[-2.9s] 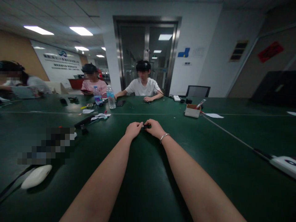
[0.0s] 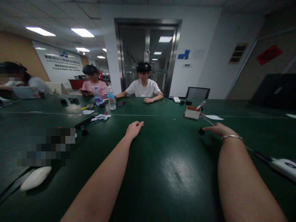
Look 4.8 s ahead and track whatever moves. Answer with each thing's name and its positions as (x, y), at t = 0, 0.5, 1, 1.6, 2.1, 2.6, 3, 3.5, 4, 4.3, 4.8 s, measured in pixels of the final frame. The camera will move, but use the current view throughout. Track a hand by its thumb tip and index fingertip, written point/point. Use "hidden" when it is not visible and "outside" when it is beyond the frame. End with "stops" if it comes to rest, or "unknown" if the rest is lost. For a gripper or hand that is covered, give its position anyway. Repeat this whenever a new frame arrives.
black charger block: (202, 131) (201, 131) (201, 131) (202, 130) (205, 131) (208, 132) (212, 133) stops
black charger block: (85, 133) (85, 133) hidden hidden (147, 127) stops
left hand: (143, 122)/(142, 126) (150, 123)/(151, 120) (107, 118)/(102, 118) (104, 126)/(104, 124) (148, 125)/(148, 124) (146, 125)/(147, 120) (144, 123)/(145, 121) (143, 125)/(143, 123) (144, 123)/(144, 124) (143, 121)/(143, 126) (143, 119)/(142, 128)
right hand: (203, 127)/(207, 121) (147, 125)/(146, 124) (196, 117)/(200, 116) (201, 127)/(203, 126) unknown

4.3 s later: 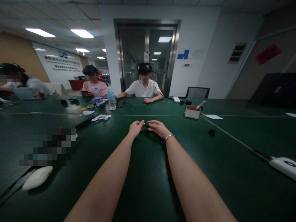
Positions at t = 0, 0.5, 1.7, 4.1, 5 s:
small white USB adapter: (144, 124) (144, 125) (144, 124) (148, 120) (148, 120)
smartphone in light case: (51, 149) (51, 149) (51, 149) (46, 148) (43, 150)
left hand: (144, 121)/(143, 126) (143, 119)/(142, 128) (144, 121)/(143, 126) (72, 135)/(65, 126) (41, 148)/(47, 140)
right hand: (149, 125)/(148, 123) (149, 127)/(148, 122) (149, 124)/(149, 123) (154, 121)/(154, 121) (154, 121)/(154, 122)

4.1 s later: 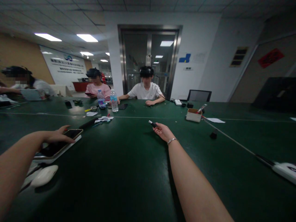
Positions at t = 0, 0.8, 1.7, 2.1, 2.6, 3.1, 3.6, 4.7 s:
left hand: (77, 135)/(70, 126) (49, 147)/(54, 140) unknown
right hand: (156, 123)/(156, 124) (156, 123)/(156, 124) (156, 124)/(156, 124) (154, 125)/(153, 124) (152, 127)/(151, 125) (152, 127)/(151, 125) (152, 127)/(152, 125) (152, 125)/(152, 126)

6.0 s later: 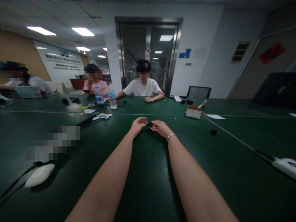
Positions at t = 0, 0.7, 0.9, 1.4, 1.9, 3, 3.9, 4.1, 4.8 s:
left hand: (146, 125)/(147, 119) (147, 123)/(147, 120) (147, 123)/(147, 120) (147, 122)/(146, 121) (147, 121)/(146, 122) (147, 121)/(145, 124) (147, 121)/(146, 122) (146, 122)/(148, 118) (148, 122)/(144, 125)
right hand: (151, 121)/(151, 123) (151, 124)/(150, 121) (150, 121)/(149, 123) (150, 125)/(151, 119) (149, 125)/(148, 122) (147, 129)/(147, 126) stops

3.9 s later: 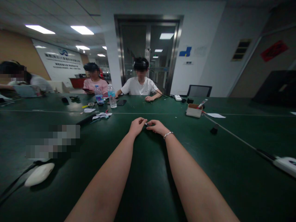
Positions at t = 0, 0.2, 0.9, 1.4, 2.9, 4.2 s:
left hand: (147, 120)/(146, 121) (146, 121)/(148, 117) (148, 121)/(144, 124) (147, 120)/(142, 126) (147, 122)/(148, 120) (147, 121)/(144, 123)

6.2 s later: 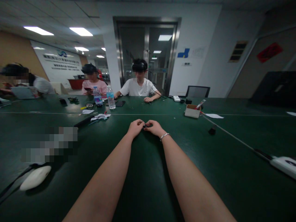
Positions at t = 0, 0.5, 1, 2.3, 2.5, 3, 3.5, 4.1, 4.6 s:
small white USB adapter: (143, 126) (143, 126) (143, 126) (143, 126) (143, 126) (145, 124) (141, 119) (95, 118) hidden
left hand: (144, 123)/(144, 124) (145, 121)/(141, 127) (143, 119)/(142, 127) (144, 121)/(141, 128) (144, 120)/(142, 127) (145, 122)/(145, 122) (140, 115)/(143, 120) (100, 119)/(100, 123) (91, 121)/(89, 123)
right hand: (144, 129)/(146, 127) (144, 129)/(145, 127) (144, 130)/(145, 126) (144, 129)/(145, 126) (144, 129)/(145, 126) (144, 129)/(146, 126) (144, 130)/(147, 127) (203, 113)/(207, 111) unknown

